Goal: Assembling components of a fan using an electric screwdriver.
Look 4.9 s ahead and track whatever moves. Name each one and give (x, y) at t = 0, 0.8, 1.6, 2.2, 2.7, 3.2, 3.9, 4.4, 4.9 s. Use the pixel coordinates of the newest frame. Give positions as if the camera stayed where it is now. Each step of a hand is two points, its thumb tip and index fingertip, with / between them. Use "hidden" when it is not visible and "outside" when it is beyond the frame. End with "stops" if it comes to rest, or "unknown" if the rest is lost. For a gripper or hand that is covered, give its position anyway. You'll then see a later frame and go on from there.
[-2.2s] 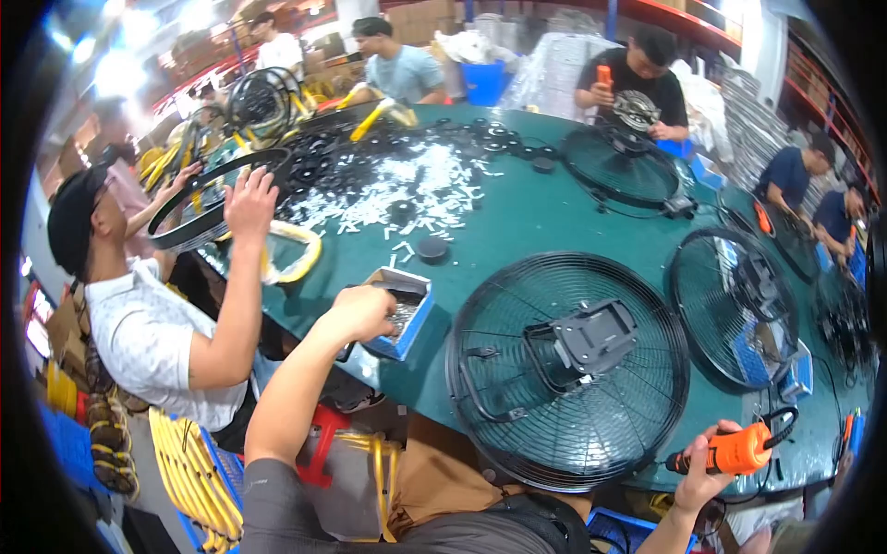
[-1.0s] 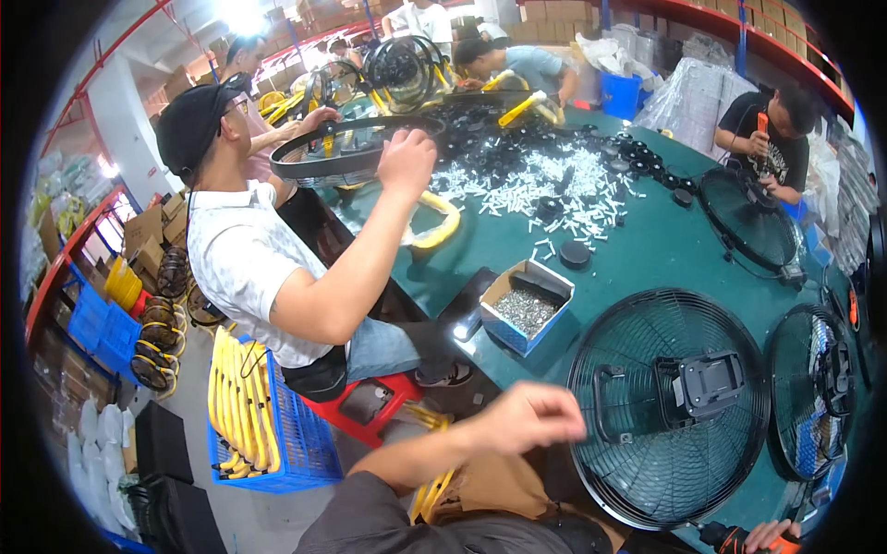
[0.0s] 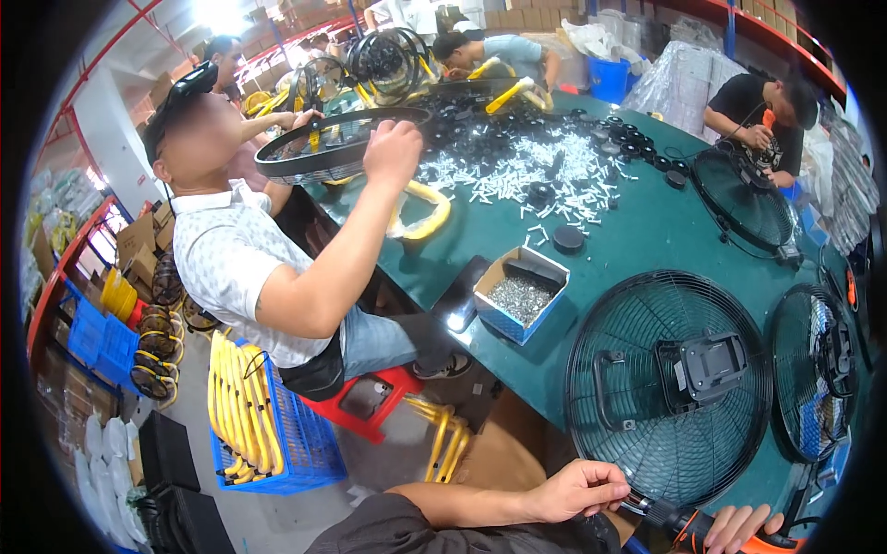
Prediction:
orange electric screwdriver: (714, 532) (702, 535) (694, 550) (644, 550) (615, 525) (621, 504) (742, 512) (757, 505) (765, 511)
black fan grille with handle: (668, 388) (668, 388) (668, 388) (668, 388) (668, 388) (649, 399) (666, 392) stops
small silver screw: (628, 494) hidden (589, 531) (616, 478) (607, 463) (598, 453) hidden hidden hidden
left hand: (621, 489)/(615, 501) (625, 490)/(619, 503) (585, 532)/(593, 532) (600, 493)/(595, 462) (572, 486)/(556, 449) (591, 499)/(600, 483) (594, 471)/(597, 474) (604, 491)/(606, 497) (577, 453)/(587, 432)
right hand: outside/(777, 521) outside/(776, 526) outside/(748, 540) outside outside/(618, 544) (587, 526)/(636, 509) (737, 533)/(759, 487) (748, 499)/(741, 508) (791, 485)/(796, 486)

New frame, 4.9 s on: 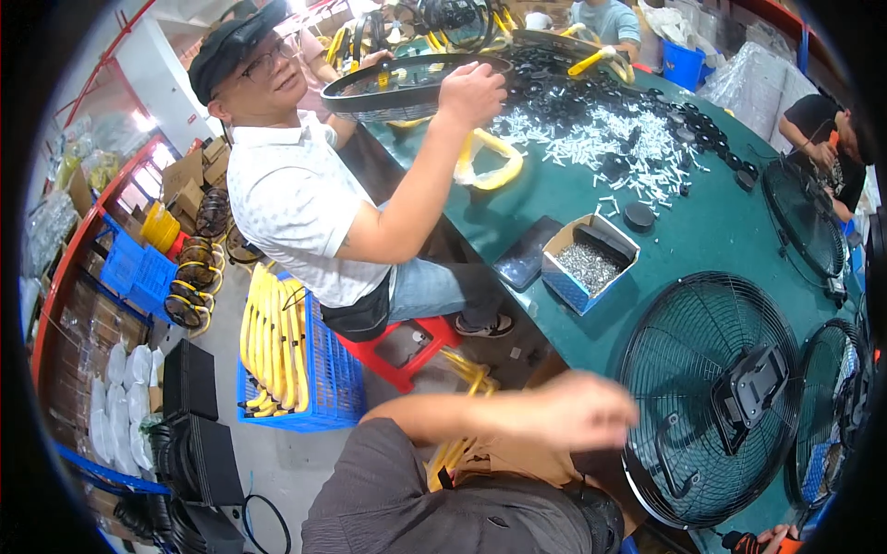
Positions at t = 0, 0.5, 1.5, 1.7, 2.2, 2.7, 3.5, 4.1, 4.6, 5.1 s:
orange electric screwdriver: (759, 544) (766, 548) hidden hidden outside outside outside (634, 544) (640, 509) (650, 484)
black fan grille with handle: (710, 399) (710, 399) (710, 399) (710, 399) (710, 399) (710, 399) (710, 399) (710, 399) (694, 410) (696, 412)
small silver screw: hidden hidden hidden hidden hidden hidden (590, 504) (608, 488) (631, 451) (623, 472)
left hand: (616, 438)/(630, 418) (584, 282)/(584, 272) (581, 383)/(579, 383) (608, 434)/(602, 443) (613, 435)/(608, 450) (609, 492)/(603, 499) (611, 479)/(606, 493) (613, 475)/(620, 488) (615, 474)/(619, 464) (617, 474)/(628, 461)

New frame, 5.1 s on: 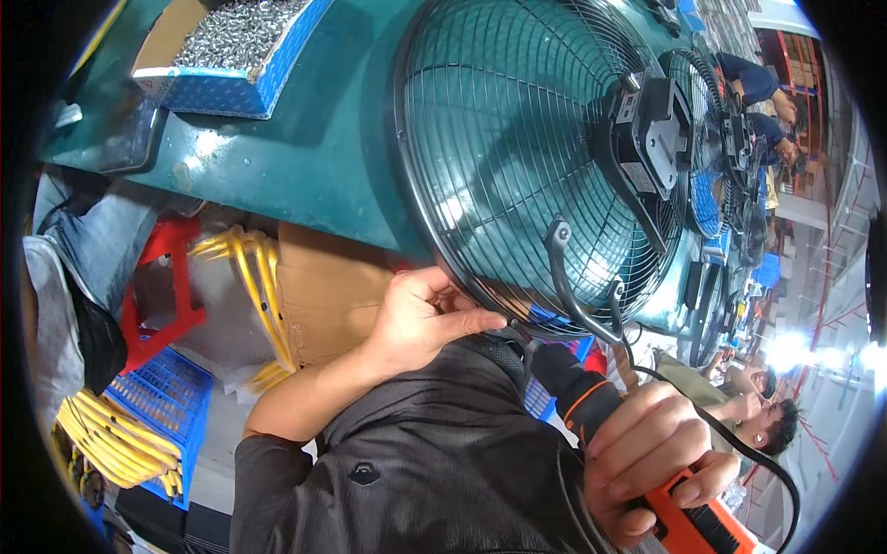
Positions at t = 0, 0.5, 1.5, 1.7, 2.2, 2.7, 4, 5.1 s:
orange electric screwdriver: (638, 454) (669, 406) (702, 379) (738, 360) (718, 357) (715, 380) (662, 414) (663, 412)
black fan grille with handle: (543, 163) (550, 165) (556, 153) (583, 168) (608, 138) (555, 142) (545, 170) (543, 172)
left hand: (496, 319)/(496, 288) (498, 318)/(490, 302) (504, 302)/(506, 300) (560, 329)/(555, 322) (642, 312)/(594, 320) (498, 282)/(476, 314) (515, 324)/(527, 248) (515, 325)/(528, 248)
right hand: (619, 535)/(690, 498) (669, 490)/(734, 429) (764, 418)/(794, 337) (800, 351)/(798, 322) (741, 356)/(736, 334) (753, 390)/(755, 345) (693, 486)/(744, 423) (690, 486)/(739, 431)

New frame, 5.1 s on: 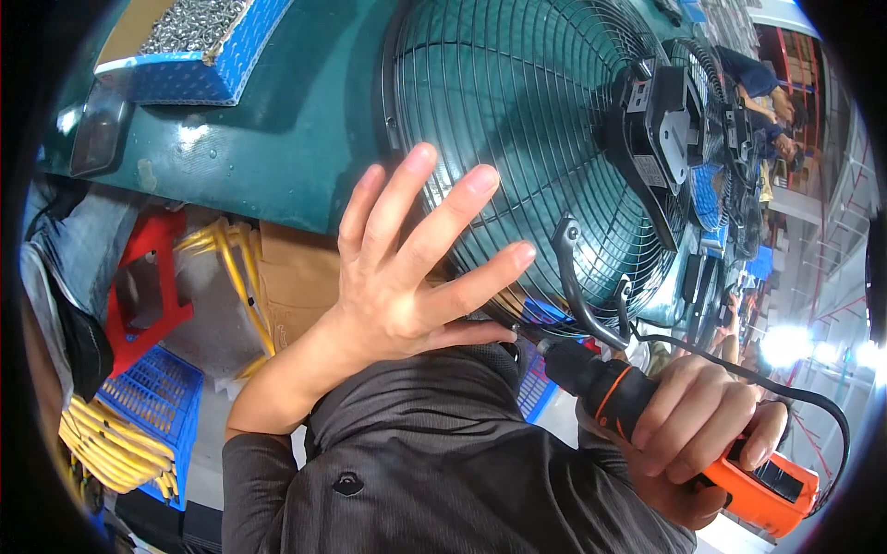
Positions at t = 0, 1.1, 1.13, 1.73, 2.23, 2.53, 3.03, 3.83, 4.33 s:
orange electric screwdriver: (672, 429) (706, 457) (706, 455) (720, 457) (667, 502) (625, 494) (686, 450) (689, 364) (688, 359)
black fan grille with handle: (541, 159) (562, 123) (560, 122) (550, 118) (552, 137) (552, 139) (553, 132) stops
left hand: (511, 329)/(526, 244) (502, 323)/(526, 241) (502, 322)/(526, 241) (501, 325)/(521, 237) (513, 330)/(528, 239) (512, 330)/(528, 241) (498, 322)/(523, 274) (500, 362)/(507, 324) (400, 368)/(392, 358)
right hand: (697, 507)/(750, 451) (704, 466)/(721, 432) (707, 466)/(719, 429) (683, 474)/(727, 408) (624, 551)/(690, 517) outside/(643, 548) (700, 527)/(747, 486) (712, 378)/(692, 334) (740, 363)/(692, 340)

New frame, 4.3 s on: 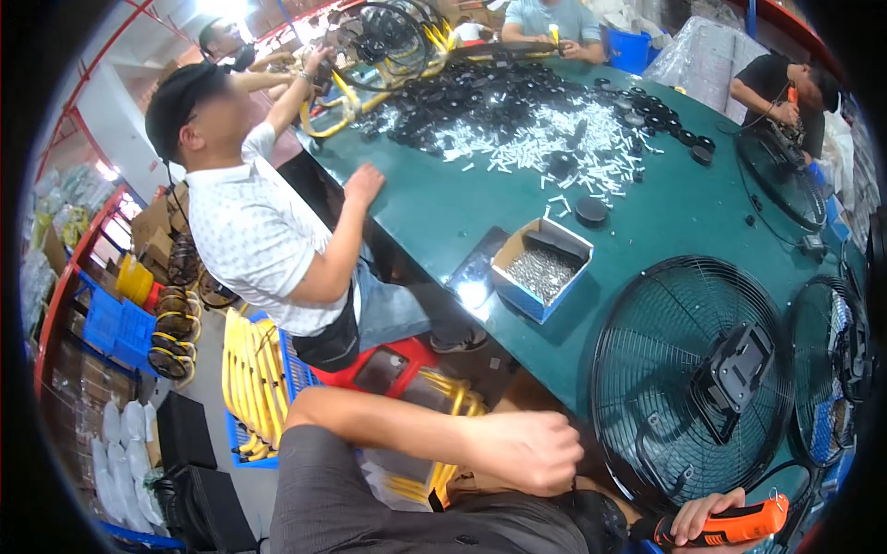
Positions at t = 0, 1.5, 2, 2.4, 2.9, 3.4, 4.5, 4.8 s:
orange electric screwdriver: (718, 526) (725, 531) outside outside outside (645, 543) (621, 503) (628, 496)
black fan grille with handle: (690, 381) (690, 381) (690, 381) (690, 381) (690, 381) (690, 381) (685, 410) (689, 412)
small silver screw: hidden hidden (606, 477) (599, 495) (578, 530) (609, 485) (610, 458) (608, 449)
left hand: (544, 468)/(545, 457) (556, 315)/(561, 310) (591, 473)/(604, 475) (591, 485)/(604, 486) (583, 513)/(596, 502) (603, 480)/(607, 427) (601, 486)/(610, 479) (601, 489)/(609, 480)
right hand: (772, 540)/(721, 504) (733, 552)/(740, 503) outside/(763, 543) outside outside outside (579, 543)/(625, 519) (598, 528)/(626, 510)

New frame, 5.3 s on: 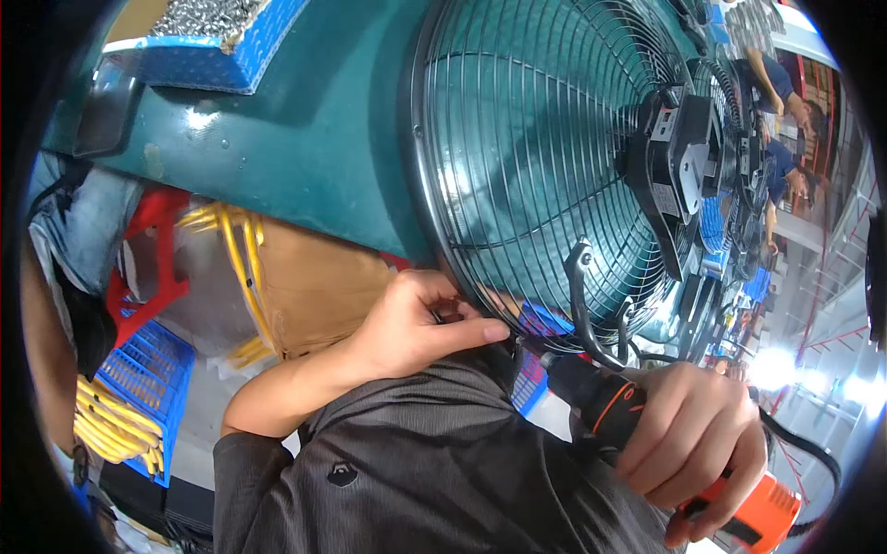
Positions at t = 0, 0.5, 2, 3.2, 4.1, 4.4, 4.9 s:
orange electric screwdriver: (665, 443) (672, 369) (709, 360) (679, 495) (637, 486) (615, 483) (591, 485)
black fan grille with handle: (561, 173) (548, 161) (554, 135) (554, 135) (554, 135) (554, 135) (555, 151)
small silver screw: (518, 339) (410, 80) stops
small silver screw: hidden hidden hidden (509, 394) (514, 318) (532, 328) (520, 318)
left hand: (486, 328)/(492, 311) (447, 284)/(448, 296) (214, 15)/(208, 6) (492, 387)/(495, 393) (477, 360)/(526, 321) (475, 360)/(521, 325) (472, 293)/(480, 283)
right hand: (670, 539)/(692, 517) (668, 363)/(669, 339) (710, 338)/(719, 329) (703, 546)/(737, 506) outside/(687, 529) outside/(668, 553) outside

